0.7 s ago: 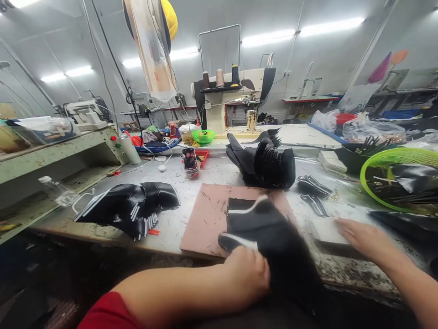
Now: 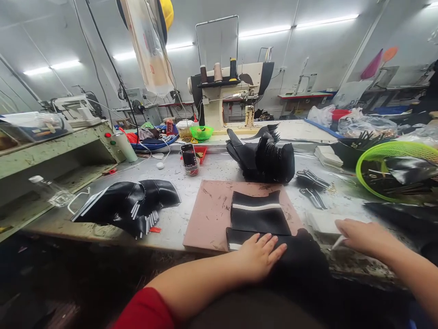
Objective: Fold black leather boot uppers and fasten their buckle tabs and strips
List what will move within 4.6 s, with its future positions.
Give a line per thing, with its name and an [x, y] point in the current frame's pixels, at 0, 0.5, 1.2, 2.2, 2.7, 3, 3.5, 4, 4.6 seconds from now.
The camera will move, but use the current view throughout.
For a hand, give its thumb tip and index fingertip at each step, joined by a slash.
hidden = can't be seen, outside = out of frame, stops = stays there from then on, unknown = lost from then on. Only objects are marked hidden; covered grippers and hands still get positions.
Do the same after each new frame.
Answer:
black leather boot upper with white tape lines: [270, 236] [272, 240] [267, 245] stops
wide white reinforcement strip: [334, 225] [271, 219] [276, 232] [280, 233] [278, 225] [278, 225] [278, 226] [268, 227] [249, 230]
left hand: [275, 262]/[284, 246] [275, 270]/[287, 253] [254, 230]/[252, 223] [256, 226]/[257, 227] [257, 220]/[254, 221] [257, 219]/[255, 220] [255, 222]/[257, 224] [256, 237]/[264, 237] [245, 235]/[242, 235]
right hand: [353, 238]/[347, 238] [277, 227]/[274, 225] [291, 244]/[294, 237] [298, 245]/[304, 242] [300, 243]/[308, 236] [301, 243]/[308, 234] [301, 245]/[283, 237] [282, 242]/[268, 239] [256, 231]/[253, 232]

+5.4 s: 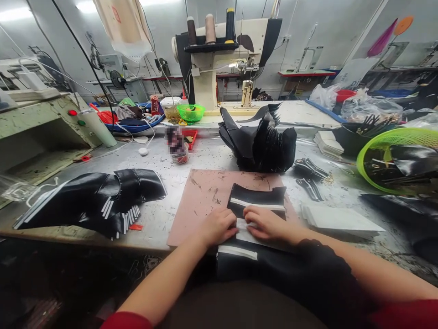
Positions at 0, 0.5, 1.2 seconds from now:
wide white reinforcement strip: [245, 231] [254, 233] [266, 235]
right hand: [249, 228]/[243, 225] [270, 238]/[266, 240] [299, 235]/[304, 240]

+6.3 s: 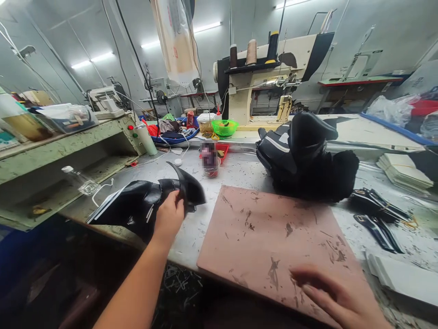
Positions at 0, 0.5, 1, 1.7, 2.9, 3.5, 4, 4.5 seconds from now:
glossy black leather boot shaft panel: [161, 192] [291, 287] [277, 298] [281, 298] [281, 299] [285, 280] [302, 285] [306, 297]
black tab with gold buckle: hidden hidden hidden hidden hidden [387, 222] [381, 223] [400, 215]
left hand: [182, 201]/[182, 194] [280, 297]/[296, 294] [276, 300]/[285, 272] [257, 268]/[258, 260] [261, 259]/[265, 265] [245, 244]/[246, 251] [285, 269]/[295, 277] [299, 281]/[307, 283]

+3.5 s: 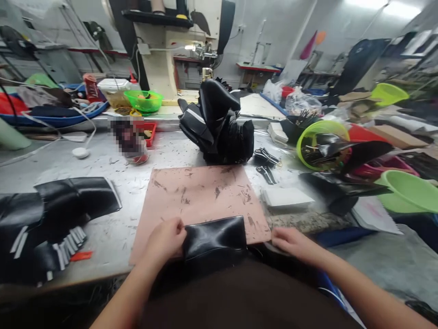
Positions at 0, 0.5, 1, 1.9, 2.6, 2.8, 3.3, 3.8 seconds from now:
glossy black leather boot shaft panel: [216, 242] [225, 241] [226, 251] [218, 261] stops
black tab with gold buckle: [266, 174] [266, 175] [271, 167] [222, 241] [218, 238] stops
left hand: [180, 230]/[182, 235] [211, 236]/[219, 237] [220, 239]/[226, 237] [223, 233]/[217, 237] [216, 234]/[220, 235] [215, 233]/[220, 235] [218, 234]/[218, 234] [220, 235]/[218, 235]
right hand: [273, 245]/[280, 253] [265, 171]/[266, 174] [264, 172]/[264, 173] [222, 232]/[220, 235] [221, 228]/[219, 231] stops

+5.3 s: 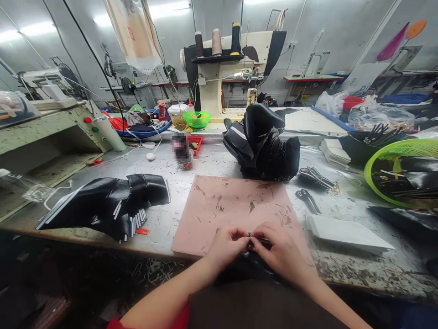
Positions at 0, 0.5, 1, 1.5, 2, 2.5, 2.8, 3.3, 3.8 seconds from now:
black tab with gold buckle: [251, 242] [249, 240] [251, 242] [259, 242] [270, 233] [267, 231] [266, 231] [266, 233] [263, 233]
thin white backing strip: hidden hidden hidden [291, 259] [306, 285] [323, 313] stops
left hand: [252, 241]/[250, 244] [248, 244]/[250, 246] [256, 242]/[249, 241] [252, 245]/[249, 231] [265, 233]/[259, 226] [260, 232]/[254, 228] [259, 233]/[254, 228] [258, 235]/[262, 235] [257, 234]/[259, 236]
right hand: [254, 236]/[254, 242] [255, 238]/[252, 246] [258, 236]/[255, 243] [313, 249]/[313, 260] [294, 255]/[285, 250] [285, 250]/[277, 243] [286, 250]/[278, 243] [285, 250]/[276, 248] [283, 249]/[266, 231]

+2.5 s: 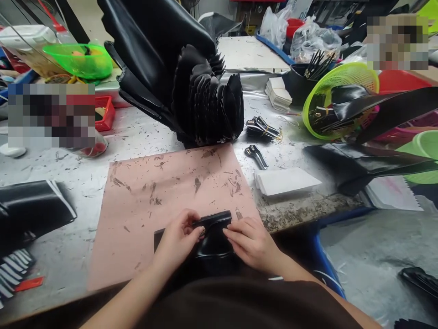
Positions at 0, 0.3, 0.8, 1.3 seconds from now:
left hand: [204, 227]/[198, 222] [203, 227]/[198, 222] [202, 233]/[207, 230] [200, 232]/[205, 229]
right hand: [233, 237]/[224, 233] [234, 236]/[225, 232] [233, 236]/[225, 236] [232, 234]/[212, 222]

